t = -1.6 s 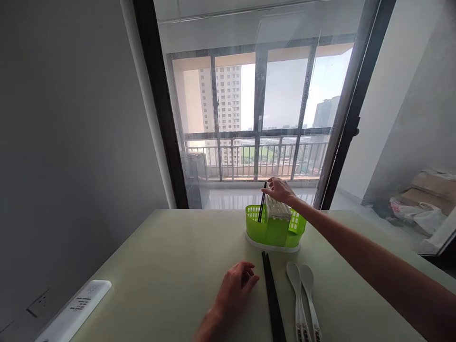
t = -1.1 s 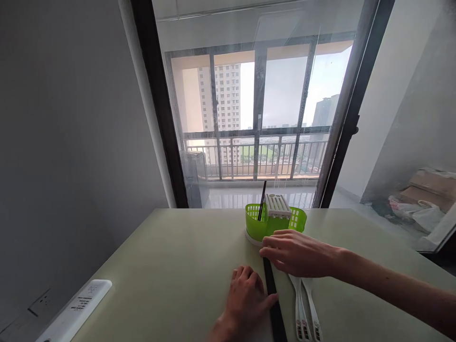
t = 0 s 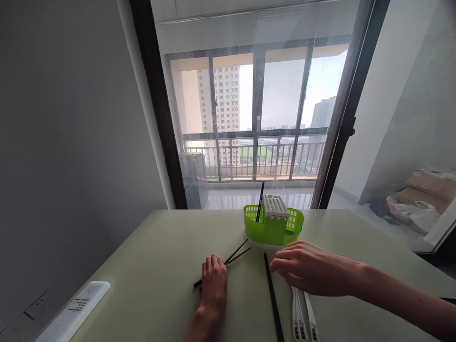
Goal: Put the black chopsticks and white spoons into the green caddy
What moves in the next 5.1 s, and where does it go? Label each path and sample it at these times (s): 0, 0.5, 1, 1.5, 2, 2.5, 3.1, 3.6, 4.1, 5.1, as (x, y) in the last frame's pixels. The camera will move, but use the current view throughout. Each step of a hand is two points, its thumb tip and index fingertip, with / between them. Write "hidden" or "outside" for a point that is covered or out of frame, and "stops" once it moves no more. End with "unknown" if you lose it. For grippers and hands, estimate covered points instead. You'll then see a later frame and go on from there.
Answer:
pair of black chopsticks: (225, 263) (243, 251) (261, 270) (266, 272) (275, 217) (259, 202) stops
left hand: (219, 266)/(222, 265) (239, 258)/(241, 263) (264, 279)/(264, 283) (268, 286)/(270, 285) (264, 298)/(272, 299) (267, 298)/(267, 298) (269, 300)/(269, 300) (268, 299)/(268, 299) (267, 297)/(268, 298) (261, 282)/(262, 293)
right hand: (281, 269)/(279, 279) (277, 269)/(276, 275) (255, 249)/(264, 263) (265, 249)/(269, 256) (286, 180)/(290, 190) (259, 176)/(260, 181) (258, 184)/(259, 182) (257, 204)/(256, 206) (258, 212)/(257, 215) (262, 275)/(264, 276)

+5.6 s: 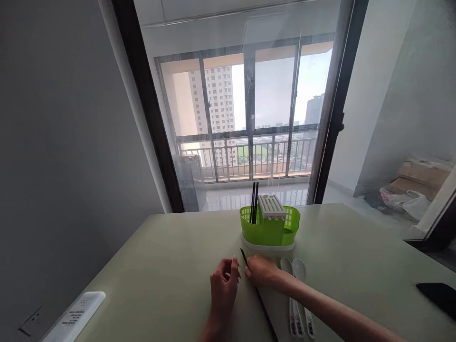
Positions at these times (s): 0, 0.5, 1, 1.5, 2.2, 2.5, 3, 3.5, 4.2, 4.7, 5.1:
pair of black chopsticks: (259, 277) (247, 254) (255, 260) (258, 248) (252, 200) (249, 206) (251, 206) (252, 201) stops
white spoon: (304, 296) (304, 296) (304, 296) (304, 296) (304, 296) (304, 296) (304, 296) (304, 296) (305, 292) (304, 260) (259, 201)
left hand: (237, 258)/(240, 271) (250, 267)/(257, 268) (257, 275)/(263, 275) (258, 282)/(261, 283) (254, 275)/(259, 284) stops

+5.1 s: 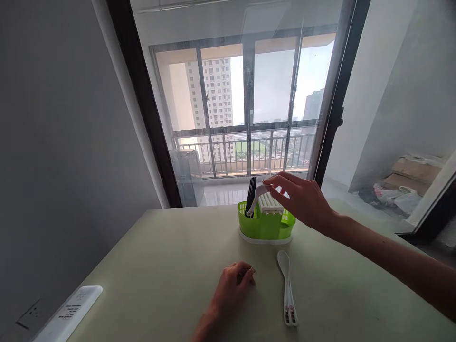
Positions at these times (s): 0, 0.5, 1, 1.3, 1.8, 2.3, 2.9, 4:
white spoon: (256, 196) (250, 209) (254, 216) stops
white spoon: (289, 284) (289, 284) (289, 284) (289, 284) (289, 284) (288, 283) (258, 276) (250, 270)
white spoon: (286, 287) (286, 287) (286, 287) (286, 287) (286, 287) (285, 286) (256, 277) (248, 271)
left hand: (252, 269)/(256, 278) (252, 271)/(257, 279) (252, 272)/(257, 280) (253, 272)/(258, 278) (256, 279)/(261, 283) (255, 279)/(260, 284) (255, 270)/(265, 280) (250, 264)/(254, 275)
right hand: (268, 188)/(265, 186) (257, 208)/(252, 210) (262, 213)/(258, 218) (263, 216)/(257, 217) (284, 243)/(282, 243) (280, 253)/(285, 261) (255, 243)/(252, 248) (255, 240)/(262, 249)

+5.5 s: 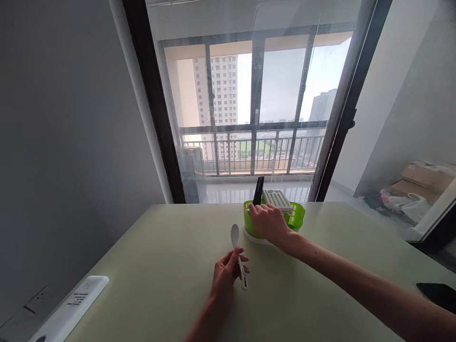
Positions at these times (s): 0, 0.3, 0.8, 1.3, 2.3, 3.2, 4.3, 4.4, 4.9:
green plastic caddy: (274, 220) (274, 220) (274, 220) (274, 220) (274, 220) (274, 224) (317, 217) (317, 217) (322, 213)
white spoon: (252, 209) (270, 207) (304, 204) stops
white spoon: (239, 256) (238, 256) (244, 264) (250, 194) (247, 203) (295, 198) stops
left hand: (239, 249)/(245, 251) (240, 249)/(246, 250) (245, 257)/(259, 264) (232, 244)/(244, 251) (239, 248)/(247, 256) (239, 247)/(245, 256) stops
right hand: (257, 213)/(251, 212) (251, 219)/(246, 210) (240, 249)/(237, 245) (254, 187)/(251, 180) (243, 211)/(241, 203) (254, 193)/(254, 197) (304, 182)/(307, 193) unknown

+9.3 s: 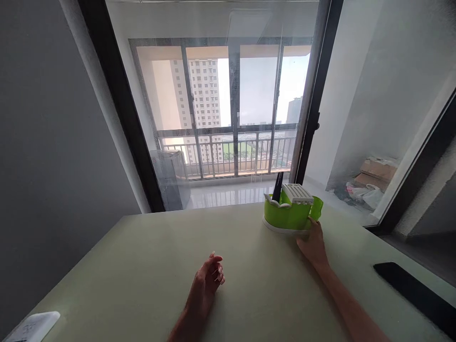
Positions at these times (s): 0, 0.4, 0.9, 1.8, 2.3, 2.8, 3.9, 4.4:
green plastic caddy: (291, 213) (282, 213) (263, 216) (242, 233) stops
pair of black chopsticks: (279, 187) (279, 187) (279, 187) (279, 187) (279, 187) (245, 213) (158, 281) (119, 334)
pair of black chopsticks: (276, 187) (276, 187) (276, 187) (276, 187) (276, 187) (242, 214) (152, 282) (112, 335)
pair of black chopsticks: (276, 187) (276, 187) (276, 187) (276, 187) (276, 187) (240, 214) (145, 285) (105, 336)
left hand: (215, 254)/(222, 261) (216, 254)/(222, 262) (215, 254)/(223, 261) (215, 256)/(222, 263) (182, 205)/(188, 210) unknown
right hand: (298, 234)/(307, 218) (292, 236)/(296, 220) (281, 240)/(277, 222) (266, 257)/(258, 239) (270, 254)/(264, 238) (264, 258)/(256, 256) (262, 266)/(255, 267) (263, 268)/(258, 269)

